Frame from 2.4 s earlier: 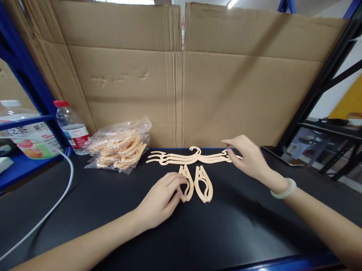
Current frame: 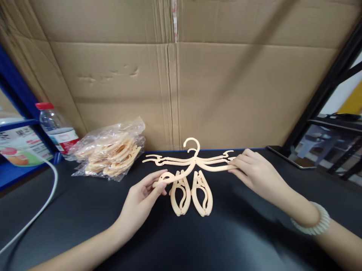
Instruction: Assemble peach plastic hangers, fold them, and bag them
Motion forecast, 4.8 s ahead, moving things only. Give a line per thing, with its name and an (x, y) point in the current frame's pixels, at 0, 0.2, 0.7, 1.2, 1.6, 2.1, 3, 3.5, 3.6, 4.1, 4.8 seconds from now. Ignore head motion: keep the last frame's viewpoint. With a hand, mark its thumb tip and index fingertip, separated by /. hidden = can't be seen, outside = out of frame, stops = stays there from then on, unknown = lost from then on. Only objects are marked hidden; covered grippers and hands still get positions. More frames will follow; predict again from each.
peach folding plastic hanger: (195, 160) (195, 160) (194, 160) (194, 158) (194, 163) (201, 200) (193, 207) (192, 208) (192, 208) (193, 206) (194, 210)
left hand: (167, 181)/(167, 171) (168, 182)/(168, 172) (165, 183)/(168, 172) (166, 183)/(167, 172) (165, 183)/(166, 175) (172, 191)/(169, 197) (181, 201)/(182, 200) (183, 203)/(187, 195) (184, 204)/(188, 194) (184, 206)/(190, 196) (186, 202)/(188, 197)
right hand: (230, 168)/(230, 170) (233, 164)/(233, 163) (232, 168)/(223, 162) (227, 169)/(224, 159) (227, 168)/(220, 161) (226, 169)/(229, 165) (213, 223)/(191, 202) (213, 227)/(191, 202) (214, 228)/(192, 203) (212, 228)/(190, 201) (212, 224)/(188, 208)

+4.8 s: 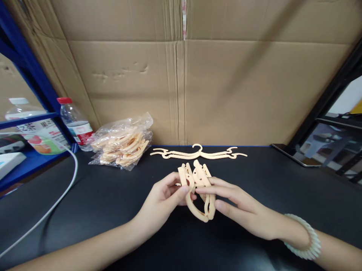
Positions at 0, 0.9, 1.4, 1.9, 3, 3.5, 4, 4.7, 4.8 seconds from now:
peach folding plastic hanger: (199, 196) (210, 181) (203, 192) (225, 173) (216, 175) stops
peach folded plastic hanger: (188, 178) (188, 178) (188, 178) (188, 178) (182, 176) (178, 180) stops
left hand: (192, 187)/(194, 183) (195, 196)/(198, 178) (193, 191)/(195, 183) (184, 197)/(196, 201) (191, 219)/(204, 194) (176, 176)/(180, 169) (171, 173)/(176, 170) stops
right hand: (215, 205)/(195, 191) (223, 192)/(206, 171) (216, 214)/(196, 190) (227, 177)/(219, 173) (220, 193)/(213, 174) (230, 159)/(227, 152) (229, 162)/(222, 155) stops

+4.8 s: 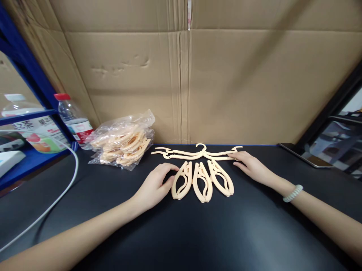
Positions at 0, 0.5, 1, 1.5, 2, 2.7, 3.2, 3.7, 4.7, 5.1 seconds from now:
peach folding plastic hanger: (203, 154) (203, 154) (205, 148) (217, 133) (201, 150) (203, 155) (203, 153) (201, 151) (205, 207) (202, 209)
left hand: (174, 176)/(179, 172) (174, 176)/(180, 172) (172, 171)/(177, 170) (166, 164)/(166, 156) (175, 173)/(173, 150) (176, 171)/(178, 162) (175, 170)/(177, 163) (176, 171)/(176, 163) (190, 179)/(187, 172) (191, 182)/(184, 173)
right hand: (234, 162)/(226, 156) (234, 161)/(227, 159) (235, 157)/(232, 158) (245, 150)/(244, 151) (238, 158)/(236, 159) (245, 159)/(236, 156) (243, 158)/(233, 149) (238, 161)/(232, 155) (224, 201)/(216, 203) (226, 226)/(203, 207)

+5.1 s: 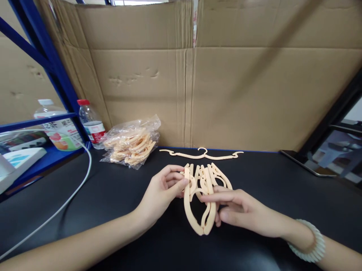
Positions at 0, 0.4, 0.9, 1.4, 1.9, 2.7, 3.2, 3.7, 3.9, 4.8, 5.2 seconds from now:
peach folding plastic hanger: (200, 201) (203, 192) (203, 194) (203, 193) (202, 192) (238, 174) (238, 181) (234, 178) stops
left hand: (191, 179)/(186, 172) (195, 188)/(193, 174) (199, 192)/(198, 179) (199, 191)/(197, 182) (198, 191)/(196, 183) (189, 191)/(197, 193) (191, 198)/(201, 199) (198, 226)/(205, 193) (198, 221)/(203, 191) (173, 167)/(177, 168) (173, 169)/(180, 171)
right hand: (221, 218)/(201, 201) (219, 205)/(201, 190) (218, 211)/(200, 193) (219, 216)/(202, 196) (220, 217)/(202, 200) (233, 166)/(239, 176) (237, 183)/(242, 184) (217, 204)/(214, 175) (216, 197)/(213, 172) (238, 161)/(232, 159) (238, 162)/(231, 160)

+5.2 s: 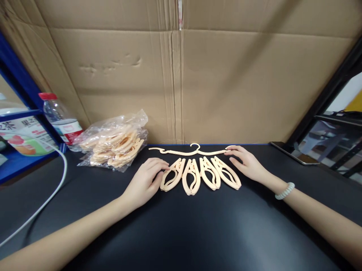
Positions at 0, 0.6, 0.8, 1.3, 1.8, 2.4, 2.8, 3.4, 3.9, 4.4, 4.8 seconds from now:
peach folding plastic hanger: (197, 152) (197, 152) (197, 151) (203, 151) (209, 138) (206, 139) (195, 149) (192, 150) (194, 154) (192, 151) (192, 151)
left hand: (163, 170)/(171, 171) (167, 172)/(174, 172) (168, 173)/(174, 172) (168, 175)/(174, 173) (168, 180)/(177, 177) (163, 171)/(154, 151) (168, 177)/(168, 157) (168, 173)/(169, 163) stops
right hand: (231, 157)/(224, 155) (229, 156)/(222, 150) (225, 158)/(219, 150) (226, 155)/(226, 159) (235, 149)/(234, 151) (236, 150)/(235, 151) (231, 157)/(226, 155) (232, 159)/(223, 157) (240, 157)/(229, 156) (229, 164)/(221, 160) (227, 165)/(228, 161)

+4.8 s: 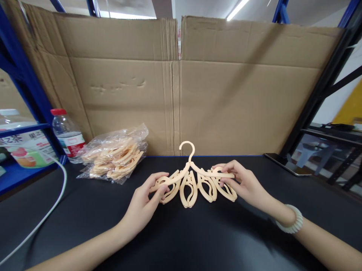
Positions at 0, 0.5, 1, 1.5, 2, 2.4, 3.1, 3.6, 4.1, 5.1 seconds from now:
peach folding plastic hanger: (207, 186) (207, 186) (207, 186) (207, 186) (207, 186) (207, 186) (207, 186) (207, 186) (207, 186) (203, 173)
peach folding plastic hanger: (225, 187) (225, 187) (225, 187) (225, 187) (225, 187) (225, 187) (225, 187) (225, 187) (225, 187) (219, 173)
peach folding plastic hanger: (189, 164) (193, 171) (195, 185) (190, 219) (192, 215) (191, 218) (190, 232) (156, 185) (152, 187) (154, 176)
peach folded plastic hanger: (171, 188) (171, 188) (171, 188) (171, 188) (171, 188) (171, 188) (171, 188) (171, 188) (171, 188) (172, 176)
peach folded plastic hanger: (188, 190) (188, 190) (188, 190) (188, 190) (188, 190) (188, 190) (188, 190) (188, 190) (188, 190) (187, 176)
left hand: (167, 185)/(168, 177) (168, 183)/(168, 176) (168, 181)/(163, 179) (185, 205)/(182, 202) (185, 207)/(185, 201) (185, 206)/(185, 203) (191, 211)/(189, 208) (158, 173)/(154, 172) (157, 177)/(155, 173) (188, 198)/(186, 178)
right hand: (222, 177)/(224, 174) (227, 175)/(220, 166) (229, 172)/(229, 163) (209, 216)/(199, 213) (213, 240)/(191, 211) (214, 251)/(191, 217) (214, 249)/(191, 233) (231, 184)/(213, 169) (222, 190)/(209, 184) (197, 197)/(195, 176)

